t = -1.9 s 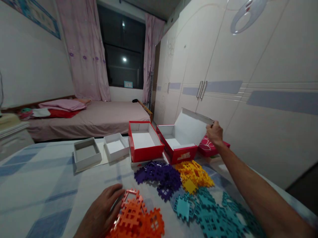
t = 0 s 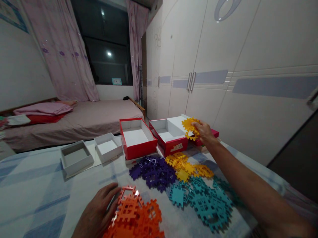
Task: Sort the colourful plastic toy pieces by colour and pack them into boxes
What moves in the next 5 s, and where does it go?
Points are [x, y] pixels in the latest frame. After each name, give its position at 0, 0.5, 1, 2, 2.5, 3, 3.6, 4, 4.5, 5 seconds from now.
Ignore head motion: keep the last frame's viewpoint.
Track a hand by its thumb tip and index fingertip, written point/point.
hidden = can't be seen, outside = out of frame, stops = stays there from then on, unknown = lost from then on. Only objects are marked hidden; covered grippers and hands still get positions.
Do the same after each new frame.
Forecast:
first bunch of yellow pieces: [190, 129] [160, 133] [160, 133] [160, 133] hidden hidden hidden hidden hidden hidden
second bunch of yellow pieces: [181, 163] [181, 163] [180, 149] [177, 125] [166, 135] hidden hidden hidden hidden hidden
third bunch of yellow pieces: hidden hidden hidden [179, 167] [179, 167] [181, 160] [173, 159] [184, 143] [167, 135] hidden
right hand: [190, 123]/[191, 122] [181, 142]/[182, 143] unknown

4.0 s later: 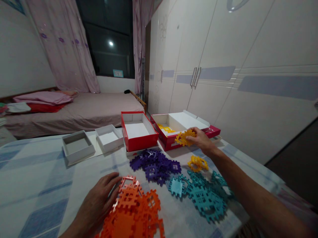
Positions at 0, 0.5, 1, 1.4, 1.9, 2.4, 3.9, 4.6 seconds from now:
third bunch of yellow pieces: [185, 138] [168, 129] hidden hidden hidden hidden hidden hidden
fourth bunch of yellow pieces: [197, 163] [197, 163] [195, 162] [194, 161] [187, 130] [166, 130] hidden hidden
first bunch of teal pieces: [207, 197] [207, 197] [207, 197] [207, 197] [207, 197] [207, 197] [193, 188] [190, 188]
right hand: [185, 136]/[186, 131] [191, 150]/[190, 143] [194, 167]/[192, 157] [195, 167]/[193, 158] [183, 132]/[186, 126] [200, 141]/[202, 133] [207, 171]/[202, 164] [145, 147]/[144, 134]

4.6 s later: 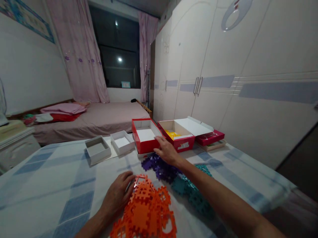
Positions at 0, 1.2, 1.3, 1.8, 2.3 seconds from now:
red open box with white interior: [147, 136] [261, 166] [258, 168] [252, 170] [247, 170]
right hand: [155, 148]/[154, 138] [273, 198]/[275, 197] [272, 200]/[273, 199] [267, 198]/[278, 203] [236, 155]/[235, 152]

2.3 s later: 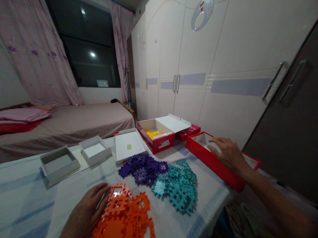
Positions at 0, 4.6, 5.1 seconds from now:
left hand: [109, 197]/[112, 189] [105, 202]/[109, 190] [108, 196]/[112, 187]
right hand: [209, 147]/[209, 144] [189, 124]/[188, 125] [177, 126]/[177, 129]

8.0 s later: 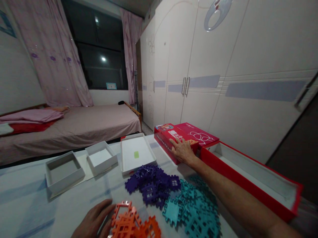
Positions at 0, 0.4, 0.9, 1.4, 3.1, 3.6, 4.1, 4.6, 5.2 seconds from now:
red open box with white interior: [246, 175] [246, 175] [246, 174] [243, 170] [248, 175] [248, 175] [248, 175] [248, 175] [242, 168]
first bunch of teal pieces: [198, 213] [198, 213] [198, 213] [198, 213] [197, 198] [214, 196] [243, 155] [241, 154] [237, 169]
right hand: [173, 148]/[171, 140] [185, 152]/[184, 139] [257, 195]/[297, 191] [259, 189]/[281, 182] [198, 200]/[193, 183] [204, 190]/[203, 174] [228, 145]/[231, 144] [230, 142]/[238, 139] [233, 166]/[229, 160]

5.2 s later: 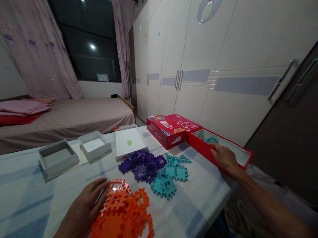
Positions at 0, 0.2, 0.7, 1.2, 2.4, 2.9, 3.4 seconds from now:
second bunch of teal pieces: [173, 169] [173, 169] [168, 171] [170, 170] [214, 130] [214, 149] [214, 149]
small bunch of teal pieces: [164, 186] [164, 186] [164, 186] [164, 186] [164, 186] [164, 186] [176, 192]
right hand: [213, 149]/[210, 145] [209, 148]/[207, 142] [171, 177]/[170, 155] [172, 171]/[169, 161] [215, 130]/[215, 132] [185, 178]/[178, 161] [179, 204]/[172, 187]

